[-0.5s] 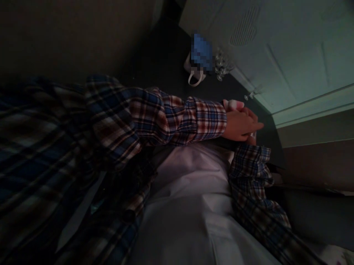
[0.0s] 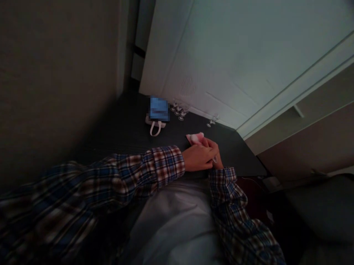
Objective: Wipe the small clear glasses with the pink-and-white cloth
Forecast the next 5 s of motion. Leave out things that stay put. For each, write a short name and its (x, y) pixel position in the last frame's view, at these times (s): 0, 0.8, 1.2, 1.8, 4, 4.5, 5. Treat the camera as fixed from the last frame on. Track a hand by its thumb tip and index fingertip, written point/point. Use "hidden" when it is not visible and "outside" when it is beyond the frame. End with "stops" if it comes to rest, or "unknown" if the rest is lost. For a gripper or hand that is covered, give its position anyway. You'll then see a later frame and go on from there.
small clear stemmed glass: (214, 159) (209, 153) (208, 145) (204, 138) hidden hidden (196, 135)
pink-and-white cloth: (195, 138) (195, 138) (195, 138) (204, 140) (196, 144) stops
left hand: (211, 161)/(213, 157) (210, 155)/(210, 155) (212, 148)/(208, 149) (210, 141)/(206, 141) unknown
right hand: (204, 147)/(202, 142) (199, 145)/(198, 150) (212, 139)/(209, 150) (213, 138)/(209, 149) (195, 144)/(191, 142) (190, 143)/(190, 138) (208, 138)/(205, 140)

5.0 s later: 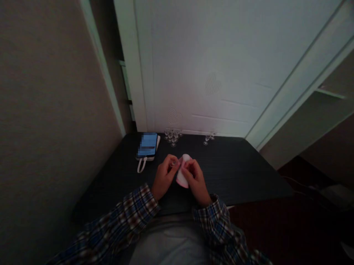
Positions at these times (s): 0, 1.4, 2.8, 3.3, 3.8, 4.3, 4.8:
small clear stemmed glass: (176, 163) (173, 175) (178, 173) stops
pink-and-white cloth: (184, 170) (181, 178) (181, 180) (180, 180) (181, 181) (179, 182) (179, 182)
left hand: (179, 161)/(177, 162) (169, 173)/(165, 174) (177, 174)/(173, 172) (176, 174)/(173, 173) (178, 175)/(174, 173) (174, 174)/(171, 176) (174, 173)/(172, 175)
right hand: (186, 165)/(187, 166) (191, 176)/(185, 172) (186, 177)/(182, 174) (184, 177)/(181, 175) (187, 176)/(183, 175) (184, 179)/(179, 175) (183, 179)/(178, 176)

